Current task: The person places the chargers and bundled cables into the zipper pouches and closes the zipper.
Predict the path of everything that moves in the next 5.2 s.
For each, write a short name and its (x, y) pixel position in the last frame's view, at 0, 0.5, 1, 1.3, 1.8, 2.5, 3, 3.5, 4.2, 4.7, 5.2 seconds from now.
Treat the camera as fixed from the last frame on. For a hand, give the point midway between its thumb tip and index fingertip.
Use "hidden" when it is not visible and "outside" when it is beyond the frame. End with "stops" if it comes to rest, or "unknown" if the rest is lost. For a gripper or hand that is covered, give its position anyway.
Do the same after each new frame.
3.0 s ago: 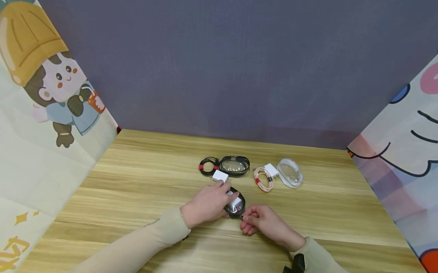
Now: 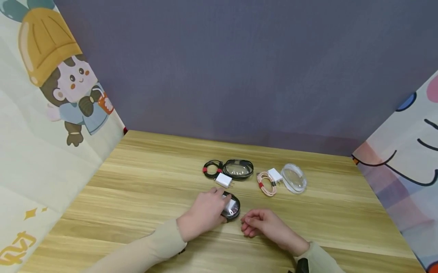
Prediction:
black zipper pouch with clear window: (229, 207) (210, 200) (191, 188) (182, 183) (171, 177) (169, 175) (165, 174) stops
left hand: (230, 211) (212, 205) (193, 193) (184, 187) (173, 179) (177, 179) (196, 178) (209, 172) (208, 157) (209, 162) (209, 166)
right hand: (245, 224) (249, 220) (250, 220) (250, 220) (250, 221) (251, 215) (259, 196) (260, 178) (252, 165) (245, 166) (244, 169)

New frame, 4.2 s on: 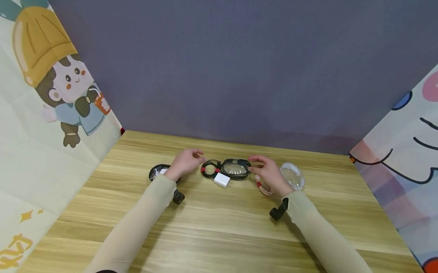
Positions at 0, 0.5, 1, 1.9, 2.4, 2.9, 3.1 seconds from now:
black zipper pouch with clear window: (235, 168) (235, 168) (235, 169) (244, 148) (246, 138) (246, 138) (245, 143)
coiled black cable with red ties: (211, 168) (210, 169) (210, 169) (220, 154) (223, 146) (223, 142) (225, 145)
left hand: (206, 157) (207, 161) (207, 166) (216, 153) (219, 144) stops
right hand: (250, 164) (243, 165) (242, 169) (250, 147) (252, 137) (252, 138) (251, 143)

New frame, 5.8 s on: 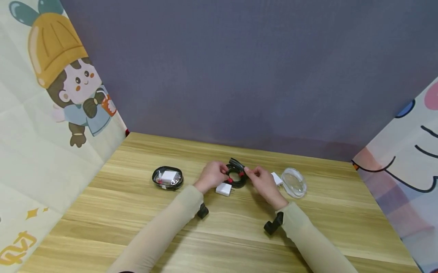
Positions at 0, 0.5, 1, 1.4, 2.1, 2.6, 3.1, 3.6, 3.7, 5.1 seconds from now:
white charger plug: (223, 189) (223, 189) (223, 189) (223, 189) (224, 190) (224, 189) (223, 187) (224, 186) (224, 186) (234, 176)
left hand: (230, 176) (231, 176) (228, 176) (223, 182) (224, 192) (223, 192) (222, 188) (222, 187) (223, 187) (234, 175)

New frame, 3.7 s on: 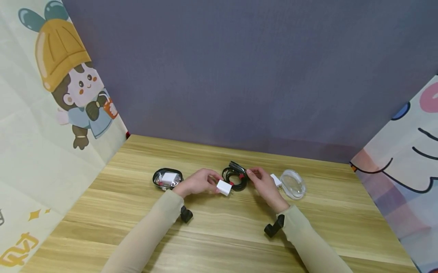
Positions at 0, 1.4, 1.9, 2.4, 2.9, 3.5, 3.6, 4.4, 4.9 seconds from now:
black zipper pouch with clear window: (236, 176) (238, 176) (237, 177) (236, 178) (236, 180) (235, 181) (235, 181) (233, 186) (233, 187)
white charger plug: (224, 187) (234, 177) (233, 176) (232, 178) (232, 177) (231, 178) (229, 179) (228, 185) (229, 185)
left hand: (223, 188) (234, 176) (231, 175) (230, 174) (229, 178) (227, 175) (226, 175) (225, 182) (225, 183)
right hand: (250, 171) (251, 172) (251, 172) (246, 177) (244, 183) (242, 183) (241, 183) (242, 186) (242, 188)

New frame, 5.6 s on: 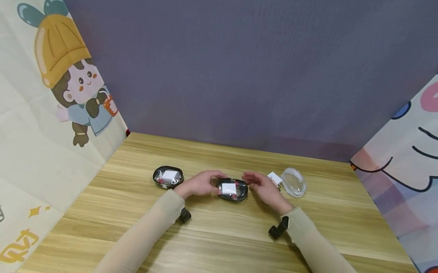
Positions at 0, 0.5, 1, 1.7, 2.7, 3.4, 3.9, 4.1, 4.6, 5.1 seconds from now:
black zipper pouch with clear window: (233, 190) (230, 191) (230, 193) (229, 193) (229, 192) (230, 193) (231, 192) (231, 192) (231, 194) (239, 204)
white charger plug: (229, 189) (227, 190) (227, 192) (226, 194) (226, 194) (226, 193) (227, 194) (228, 194) (229, 195) (237, 205)
left hand: (226, 187) (225, 190) (226, 194) (226, 198) stops
right hand: (249, 180) (245, 185) (244, 188) (243, 188) (244, 188) (242, 186) (243, 186) (243, 187) (246, 191) (254, 200)

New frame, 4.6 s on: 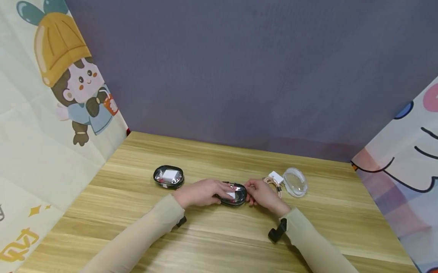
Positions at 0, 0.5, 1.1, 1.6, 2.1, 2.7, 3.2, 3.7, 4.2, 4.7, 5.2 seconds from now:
black zipper pouch with clear window: (232, 194) (239, 204) (245, 212) stops
white charger plug: (229, 195) (237, 205) (243, 213) stops
left hand: (229, 203) (236, 213) (240, 223) (240, 222) (238, 222) (238, 221) (238, 221) (240, 224) (246, 221) stops
right hand: (246, 191) (254, 199) (260, 207) (258, 205) (258, 206) stops

